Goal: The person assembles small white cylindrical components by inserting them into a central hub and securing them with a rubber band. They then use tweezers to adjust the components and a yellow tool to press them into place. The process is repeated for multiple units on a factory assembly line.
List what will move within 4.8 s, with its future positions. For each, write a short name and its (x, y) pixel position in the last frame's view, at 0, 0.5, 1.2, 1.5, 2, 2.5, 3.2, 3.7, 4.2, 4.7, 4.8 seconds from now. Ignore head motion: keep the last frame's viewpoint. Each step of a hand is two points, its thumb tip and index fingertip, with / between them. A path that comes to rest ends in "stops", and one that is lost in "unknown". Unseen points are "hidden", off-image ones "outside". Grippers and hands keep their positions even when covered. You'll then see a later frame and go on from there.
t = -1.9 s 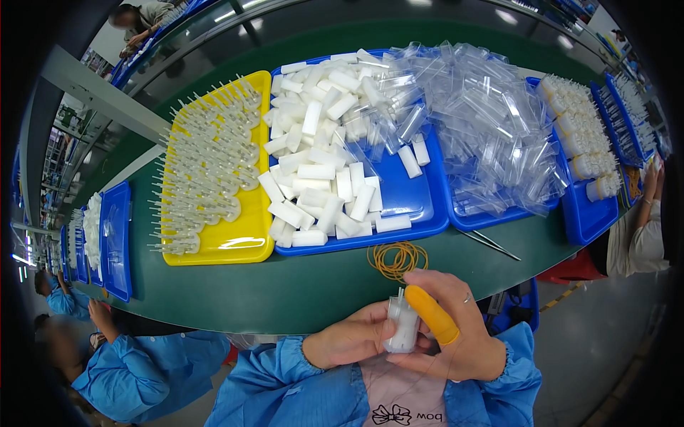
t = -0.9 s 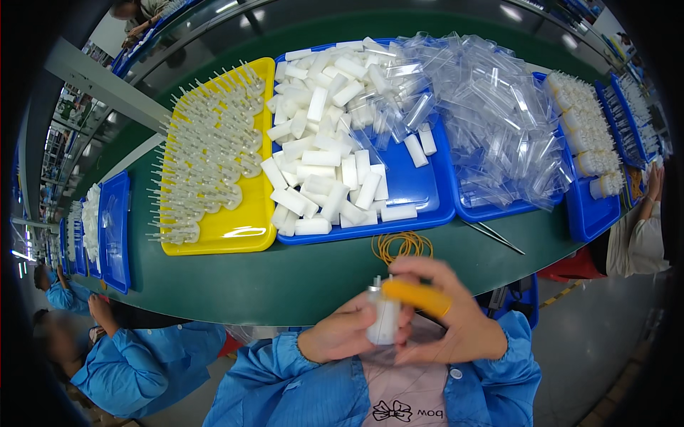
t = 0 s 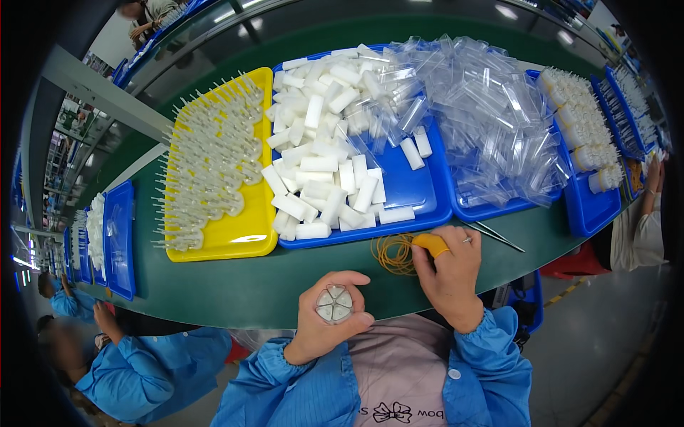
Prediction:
white cylindrical assembly with clear sleeves: (335, 304) (331, 301) (352, 306) (380, 305) (395, 324) (336, 281) (392, 319) (378, 308) (373, 300) (383, 304) (384, 305)
orange rubber band: hidden hidden (415, 255) (396, 279) (369, 336) (380, 306) (375, 319) (364, 313) (358, 305) (372, 309) (375, 309)
metal tweezers: (498, 236) (498, 236) (498, 236) (498, 236) (498, 236) (498, 236) (498, 236) (487, 246) (501, 266) (470, 276) (463, 279)
left hand: (372, 318)/(363, 279) (368, 315)/(357, 277) (388, 323)/(369, 253) (410, 328)/(404, 267) (407, 336)/(406, 309) (324, 277)/(352, 256) (397, 321)/(406, 263) (401, 329)/(400, 284) (398, 326)/(389, 271) (408, 324)/(404, 282) (409, 323)/(405, 281)
right hand: (417, 249)/(423, 243) (416, 250)/(422, 245) (432, 257)/(433, 248) (414, 287)/(411, 270) (372, 385)/(345, 375) (418, 384)/(403, 373) (388, 332)/(391, 295) (488, 254)/(495, 245) (493, 262)/(493, 252) (462, 280)/(441, 278) (449, 286)/(432, 284)

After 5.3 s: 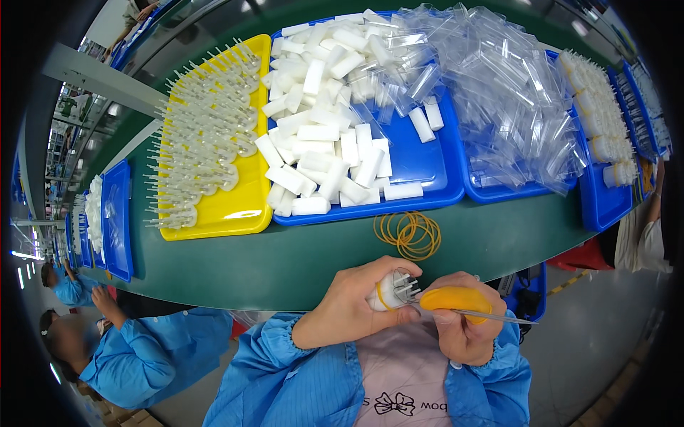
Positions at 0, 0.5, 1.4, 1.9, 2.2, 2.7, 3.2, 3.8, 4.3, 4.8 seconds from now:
white cylindrical assembly with clear sleeves: (392, 291) (392, 287) (387, 298) (376, 300) (378, 298) (387, 300) (382, 305) (388, 308) (391, 306) (394, 305)
orange rubber band: (382, 295) (384, 291) (371, 302) (374, 312) (373, 306) (385, 308) (377, 312) (384, 315) (392, 310) (379, 311)
metal tweezers: (476, 313) (475, 302) (486, 266) (492, 261) (490, 262) (466, 258) (482, 261) (482, 258) (476, 256) (467, 266)
left hand: (416, 317)/(416, 272) (417, 308)/(415, 263) (411, 333)/(416, 283) (357, 296)/(408, 271) (354, 267)/(410, 268) (378, 279)/(413, 272) (364, 269)/(415, 284) (370, 268)/(424, 280) (372, 285)/(423, 276) (404, 328)/(420, 281)
right hand: (431, 305)/(430, 295) (436, 295)/(433, 287) (491, 260)/(468, 264) (504, 257)/(478, 256) (500, 257)/(476, 257) (453, 264)/(434, 265) (481, 261)/(457, 261) (478, 260)/(455, 261) (473, 258)/(450, 256) (446, 275)/(432, 276)

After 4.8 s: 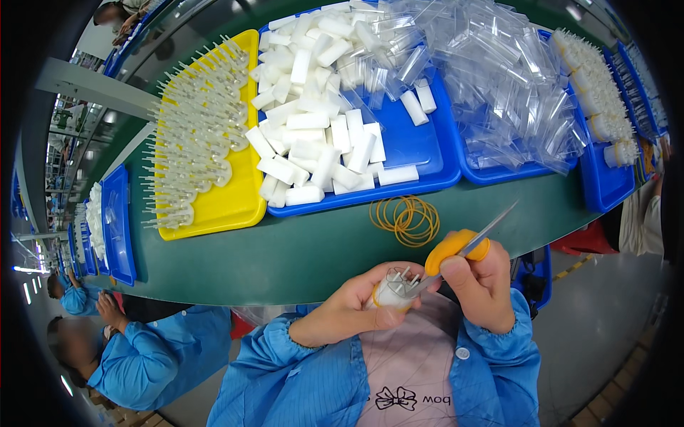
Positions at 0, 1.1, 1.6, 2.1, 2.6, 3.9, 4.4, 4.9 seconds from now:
white cylindrical assembly with clear sleeves: (393, 294) (394, 300) (400, 297) (403, 291) (379, 274) (393, 272) (397, 278) (395, 279)
orange rubber band: (378, 300) (396, 308) (404, 304) (406, 297) (379, 272) (395, 275) (400, 282) (398, 285)
metal tweezers: (466, 249) (492, 245) (481, 255) (476, 245) (508, 219) stops
left hand: (404, 316)/(420, 267) (376, 290)/(425, 276) (383, 278)/(426, 274) (387, 267)/(423, 269) (349, 247)/(404, 235) (380, 282)/(413, 249) (379, 284)/(414, 251) (382, 283)/(415, 245)
right hand: (445, 260)/(431, 262) (481, 252)/(463, 248) (453, 266)/(442, 262) (454, 256)/(442, 255) (524, 219)/(526, 203) (393, 311)/(407, 239) (397, 307)/(404, 245) (392, 310)/(402, 246)

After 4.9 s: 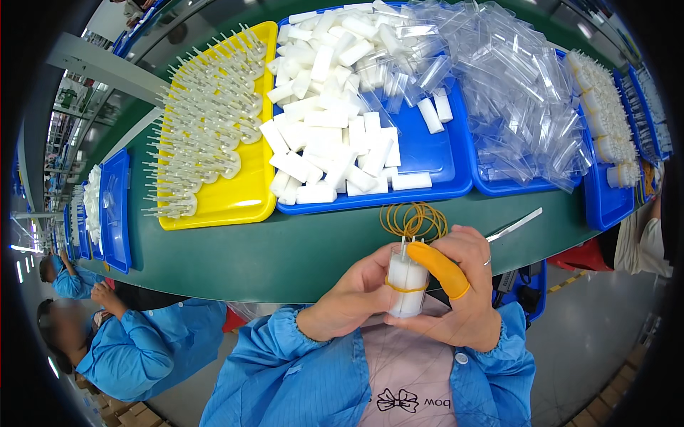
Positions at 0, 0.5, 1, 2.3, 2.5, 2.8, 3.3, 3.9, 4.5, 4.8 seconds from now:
white cylindrical assembly with clear sleeves: (406, 284) (406, 287) (411, 286) (435, 303) (581, 233) (615, 185) (614, 173) stops
orange rubber band: (406, 289) (406, 293) (412, 289) (409, 309) (575, 231) hidden hidden hidden hidden hidden
white hub with pins: hidden hidden hidden hidden hidden hidden (219, 169) (218, 160) (200, 197) (290, 277)
white wedge component: (442, 106) (442, 106) (442, 106) (442, 106) (442, 106) (442, 106) (442, 106) (453, 134) (466, 173) (472, 199)
left hand: (392, 287)/(423, 251) (389, 283)/(421, 255) (391, 280)/(423, 251) (417, 317)/(430, 263) (390, 307)/(395, 255) (380, 284)/(378, 262) (288, 257)/(276, 241) (234, 186)/(222, 167) (212, 202)/(199, 192) (296, 278)/(285, 259)
right hand: (397, 314)/(413, 251) (398, 320)/(418, 260) (398, 321)/(420, 257) (422, 340)/(422, 278) (574, 248)/(595, 212) (612, 188)/(626, 183) (596, 187)/(608, 180) (443, 131)/(433, 118) (442, 143)/(448, 139) (471, 209)/(460, 186)

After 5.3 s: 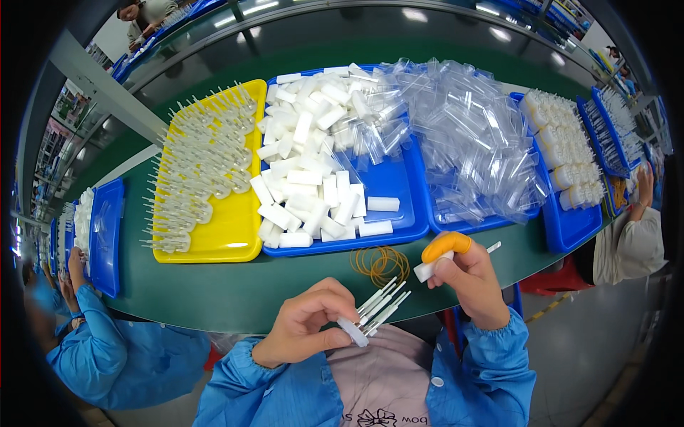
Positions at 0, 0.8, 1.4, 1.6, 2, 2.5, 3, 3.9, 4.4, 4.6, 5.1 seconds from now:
white hub with pins: (357, 328) (367, 329) (351, 305) (343, 295) (327, 292) (358, 311) (361, 309) (335, 292) (335, 310) (341, 315) (340, 306)
white wedge component: (432, 267) (418, 286) (368, 289) (362, 277) (345, 276) (379, 299) (380, 297) (357, 282) (359, 295) (364, 299) (362, 294)
white wedge component: (383, 204) (383, 204) (383, 204) (381, 204) (401, 211) (404, 245) (395, 262) (351, 274) (350, 293) (356, 296) hidden
white wedge component: (358, 200) (358, 200) (358, 200) (358, 200) (358, 200) (358, 200) (358, 200) (372, 190) (399, 222) (380, 233) (378, 250)
left hand: (349, 345)/(355, 317) (360, 342)/(368, 321) (349, 315)/(346, 294) (337, 302)/(334, 280) (317, 295)/(317, 282) (350, 319)/(354, 309) (353, 315)/(359, 307) (332, 297)/(329, 278) (330, 317)/(324, 303) (337, 324)/(332, 309) (342, 321)/(340, 308)
right hand: (438, 263)/(426, 256) (419, 283)/(412, 277) (391, 275)/(390, 240) (394, 208)/(388, 193) (414, 212)/(403, 201) (410, 218)/(407, 236) (397, 241)/(400, 245) (375, 199)/(376, 182) (408, 202)/(394, 187) (393, 223)/(382, 191) (395, 236)/(377, 215)

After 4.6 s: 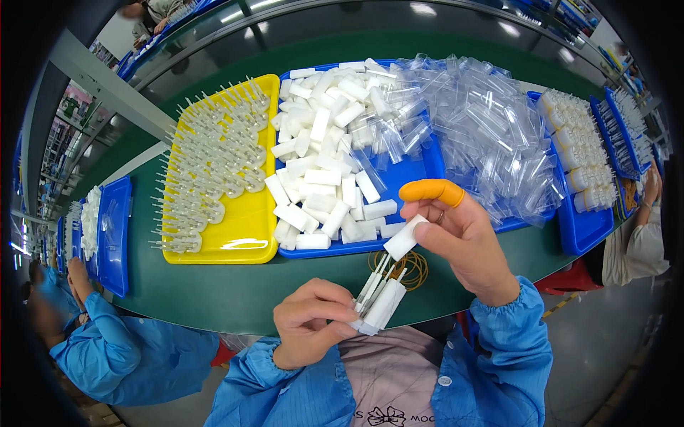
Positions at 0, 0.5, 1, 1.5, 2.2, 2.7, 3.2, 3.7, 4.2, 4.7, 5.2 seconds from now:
white hub with pins: (364, 322) (364, 314) (369, 313) (363, 306) (362, 308) (372, 314) (363, 305) (357, 292) (369, 311) (378, 317) (380, 328)
white wedge component: (405, 238) (402, 255) (382, 299) (373, 286) (377, 288) hidden hidden hidden hidden hidden hidden
white wedge component: (379, 209) (379, 209) (379, 209) (379, 209) (405, 208) (394, 266) (374, 286) (368, 272) (378, 288) hidden hidden
white wedge component: (393, 230) (393, 230) (393, 230) (393, 230) (393, 230) (393, 230) (393, 230) (402, 234) (407, 239) (409, 271) (390, 308)
left hand: (357, 328)/(352, 314) (361, 325)/(361, 313) (373, 326)/(357, 290) (360, 314)/(356, 291) (352, 311)/(354, 295) (362, 317)/(368, 311) (357, 305)/(350, 289) (346, 292)/(345, 280) (353, 315)/(361, 301) (366, 324)/(378, 315) (368, 331)/(368, 331)
right hand: (417, 227)/(406, 194) (419, 241)/(400, 217) (400, 288)/(387, 269) (399, 235)/(393, 213) (422, 203)/(411, 197) (400, 251)/(397, 243) (385, 282)/(383, 265) (409, 244)/(410, 224) (419, 223)/(409, 221) (403, 251)/(403, 248) (388, 293)/(374, 255)

